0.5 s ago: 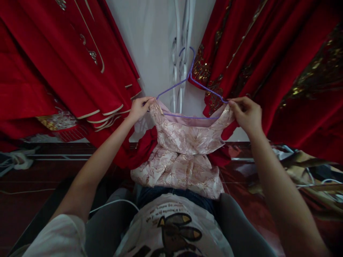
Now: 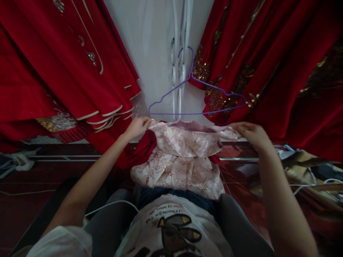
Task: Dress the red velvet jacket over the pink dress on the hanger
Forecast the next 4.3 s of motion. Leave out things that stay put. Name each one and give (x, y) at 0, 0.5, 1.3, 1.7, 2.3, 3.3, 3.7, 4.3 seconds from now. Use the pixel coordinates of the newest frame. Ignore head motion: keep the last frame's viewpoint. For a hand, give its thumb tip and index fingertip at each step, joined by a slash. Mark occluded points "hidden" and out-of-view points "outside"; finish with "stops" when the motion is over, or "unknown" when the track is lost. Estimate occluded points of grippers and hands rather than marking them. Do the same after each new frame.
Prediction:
pink brocade dress: (182, 157) (185, 158) (187, 158) (187, 156) (181, 153) (180, 150) stops
red velvet jacket: (144, 150) (144, 150) (144, 150) (144, 150) (144, 150) (144, 150) (142, 150) (140, 141)
purple wire hanger: (192, 93) (182, 96) (184, 98) (186, 97) (188, 95) stops
left hand: (153, 120)/(154, 122) (179, 121)/(178, 121) (181, 127)/(179, 127) (187, 126)/(186, 127) (136, 110)/(139, 113) (145, 93)/(149, 97) (156, 131)/(156, 126) (149, 111)/(151, 112)
right hand: (233, 125)/(231, 124) (223, 122)/(222, 121) unknown

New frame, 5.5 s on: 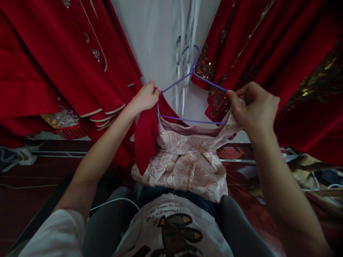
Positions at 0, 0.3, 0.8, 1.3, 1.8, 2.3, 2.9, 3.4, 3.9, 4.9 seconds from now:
pink brocade dress: (185, 155) (187, 154) (179, 179) stops
red velvet jacket: (147, 134) (170, 120) (165, 120) (168, 119) (175, 117) (181, 118) (186, 122) stops
purple wire hanger: (191, 95) (191, 97) (188, 96) (187, 99) (189, 97) (192, 78) stops
left hand: (162, 89)/(159, 91) (184, 74)/(182, 81) (171, 93)/(169, 96) (169, 96)/(167, 97) (169, 99)/(167, 97) (172, 100)/(169, 100) (188, 116)/(186, 118) (183, 112)/(181, 114) (188, 123)/(185, 120) (189, 123)/(188, 119)
right hand: (230, 92)/(234, 96) (222, 98)/(224, 103) (203, 109)/(205, 110) (199, 104)/(205, 103) (238, 98)/(238, 95) (197, 107)/(204, 111) (189, 111)/(192, 113) (195, 114)/(193, 116) (192, 123)/(192, 118) (191, 120)/(191, 114)

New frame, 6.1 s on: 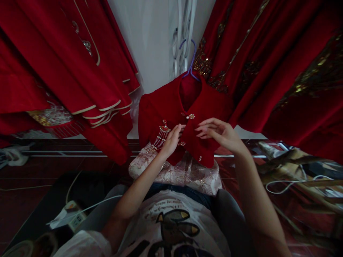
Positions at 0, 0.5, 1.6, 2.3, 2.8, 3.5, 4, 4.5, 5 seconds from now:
left hand: (181, 125)/(188, 128) (176, 137)/(173, 133) (170, 130)/(167, 125) (168, 127)/(169, 124) (172, 148)/(170, 142) (179, 150)/(176, 143) (176, 147)/(175, 143) stops
right hand: (204, 130)/(201, 126) (176, 141)/(180, 136) (174, 126)/(173, 124) (173, 124)/(172, 123) (184, 140)/(182, 139) (182, 146)/(182, 143) (179, 144)/(179, 141) (179, 143)/(179, 142) (185, 144)/(184, 143)

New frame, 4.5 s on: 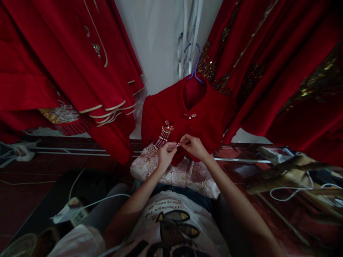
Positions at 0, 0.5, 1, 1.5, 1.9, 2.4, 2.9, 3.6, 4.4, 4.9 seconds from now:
left hand: (177, 148)/(176, 145) (177, 148)/(178, 144) (177, 148)/(178, 148) (177, 148)/(178, 147) (178, 149)/(178, 149) (169, 129)/(171, 125) (172, 127)/(173, 127) (191, 116)/(191, 114) (191, 117)/(194, 117) (190, 113)/(193, 113)
right hand: (181, 144)/(181, 143) (187, 145)/(186, 144) (182, 148)/(183, 146) (181, 148)/(183, 147) (182, 149)/(184, 147) (186, 151)/(190, 148) (187, 150)/(190, 148) (196, 151)/(193, 151) (193, 143)/(191, 144) (203, 127)/(202, 127)

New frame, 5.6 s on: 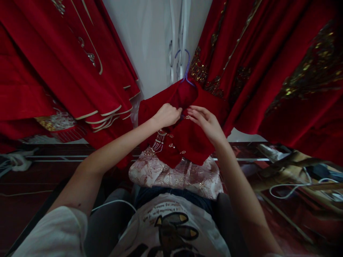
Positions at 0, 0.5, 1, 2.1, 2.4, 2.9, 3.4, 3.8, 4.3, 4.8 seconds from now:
pink brocade dress: (177, 177) (177, 177) (177, 177) (178, 153) (179, 152) (179, 162) (180, 161) (179, 160) stops
red velvet jacket: (183, 124) (181, 104) (180, 104) (144, 142) stops
purple wire hanger: (185, 79) (185, 79) (185, 79) (183, 98) stops
right hand: (192, 112)/(189, 108) (199, 108)/(215, 100) (213, 96)/(224, 97) (223, 101)/(221, 102) (228, 101)/(225, 102) (228, 127)/(225, 127) (229, 123)/(227, 123) (238, 119)/(237, 119) unknown

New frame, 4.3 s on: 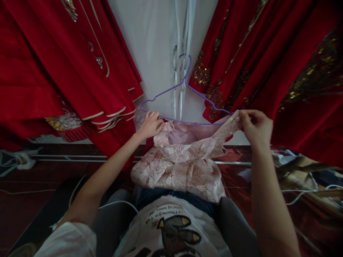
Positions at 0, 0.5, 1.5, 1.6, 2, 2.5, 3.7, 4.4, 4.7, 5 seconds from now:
pink brocade dress: (182, 161) (182, 159) (180, 152) (181, 152) (182, 152) (182, 152) (186, 155) (183, 155) stops
red velvet jacket: (150, 143) (150, 143) (150, 143) (150, 143) (150, 143) (153, 137) (159, 122) (145, 117) (143, 119) (152, 119)
left hand: (164, 124)/(163, 124) (159, 116)/(161, 118) (152, 97)/(151, 100) (151, 94)/(151, 99) (160, 125)/(159, 124) (157, 125)/(157, 126) (180, 87)/(175, 89) (172, 98)/(169, 100) (171, 97)/(168, 99) (170, 99)/(168, 102)

